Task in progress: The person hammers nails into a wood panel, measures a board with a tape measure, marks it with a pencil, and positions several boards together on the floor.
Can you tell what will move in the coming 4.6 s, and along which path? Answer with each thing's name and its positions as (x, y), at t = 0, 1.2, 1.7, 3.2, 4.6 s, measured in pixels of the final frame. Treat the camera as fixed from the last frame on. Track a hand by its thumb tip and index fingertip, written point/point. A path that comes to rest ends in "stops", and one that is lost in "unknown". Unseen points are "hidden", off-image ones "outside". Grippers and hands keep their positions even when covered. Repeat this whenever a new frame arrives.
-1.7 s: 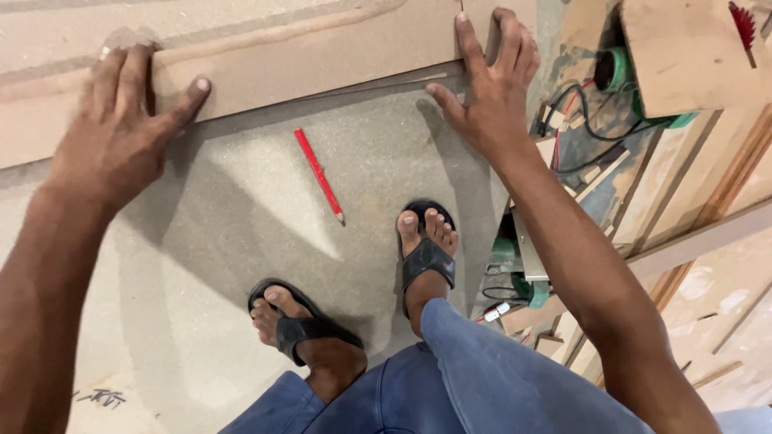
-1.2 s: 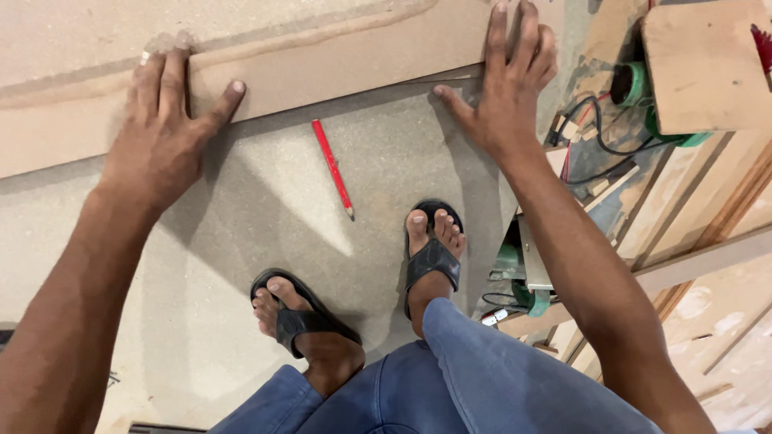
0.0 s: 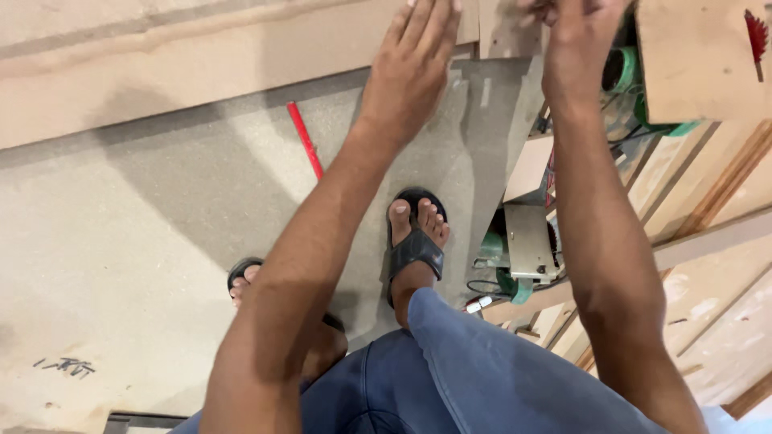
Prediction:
long wooden plank with a glue line: (235, 66) (224, 90) (221, 92) (171, 48) (206, 41)
left hand: (435, 68)/(450, 11) (444, 92)/(453, 37) (448, 87)/(455, 38) (187, 95)/(156, 12) (224, 88)/(186, 12)
right hand: outside (466, 88)/(497, 25) (476, 97)/(506, 20) (423, 90)/outside (430, 72)/outside

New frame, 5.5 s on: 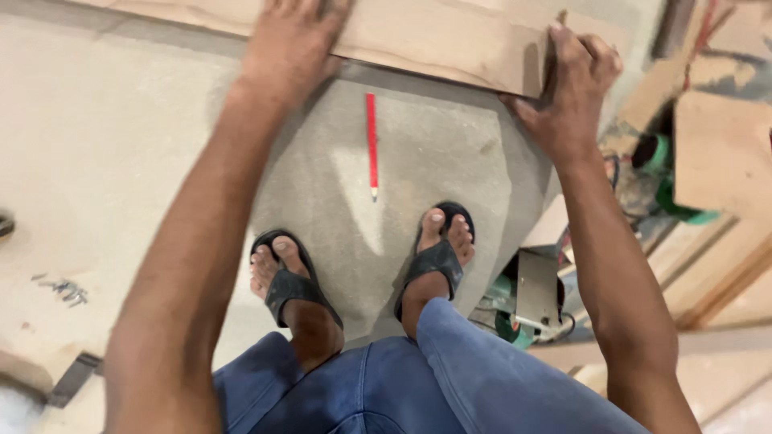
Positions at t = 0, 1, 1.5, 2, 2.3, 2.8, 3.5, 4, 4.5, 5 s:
long wooden plank with a glue line: (338, 22) (273, 16) (310, 20) (305, 17) (280, 18) (295, 18) (294, 18) (291, 18) (263, 21) (155, 95)
left hand: (345, 68)/outside (354, 74)/outside (357, 74)/outside (349, 74)/outside (350, 71)/outside (351, 71)/outside (358, 74)/outside (356, 73)/outside (357, 79)/outside (263, 109)/(189, 26)
right hand: (514, 102)/(558, 43) (503, 91)/(538, 40) (504, 108)/(545, 38) (500, 102)/(538, 39) (501, 98)/(534, 36) (500, 99)/(535, 32) (500, 97)/(536, 33) (500, 98)/(536, 34) (495, 100)/(532, 30) (510, 52)/outside

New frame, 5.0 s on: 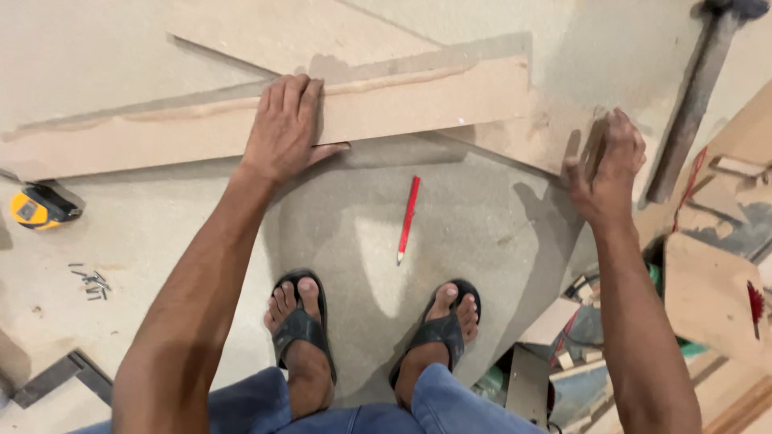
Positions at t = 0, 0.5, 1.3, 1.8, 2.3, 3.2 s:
long wooden plank with a glue line: (271, 124) (299, 95) (529, 120) (596, 118) (596, 130) (433, 108)
L-shaped wood panel with a nailed end block: (332, 42) (332, 42) (339, 84) (301, 122) (352, 136) (454, 119)
left hand: (349, 155)/(317, 82) (391, 161)/(425, 112) (341, 139)/(339, 28) (368, 184)/(330, 81) (449, 158)/(386, 82) (267, 72)/(225, 55)
right hand: (556, 159)/(610, 114) (467, 227)/(503, 129) (508, 308)/(564, 284) (533, 284)/(604, 261) (544, 290)/(610, 266) (521, 292)/(558, 243)

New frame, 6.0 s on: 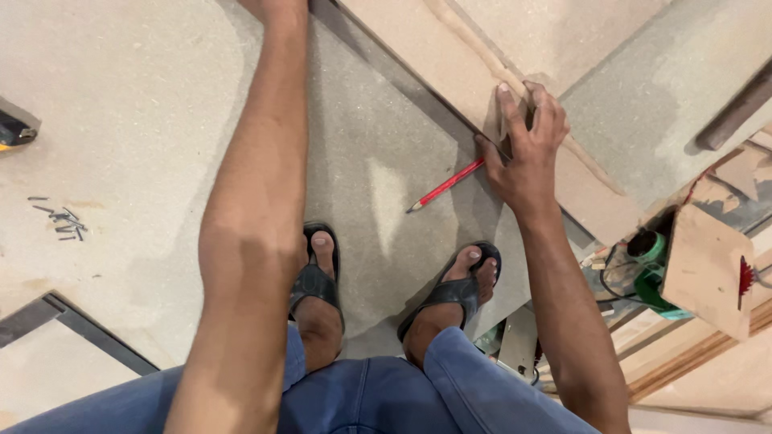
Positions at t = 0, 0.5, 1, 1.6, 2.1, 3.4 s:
long wooden plank with a glue line: (464, 75) (446, 66) (472, 64) (526, 70) (552, 92) (552, 92)
right hand: (477, 142)/(500, 89) (479, 140)/(495, 84) (478, 128)/(503, 73) (516, 109)/(538, 61) (570, 81)/(603, 42) (701, 52)/(713, 41)

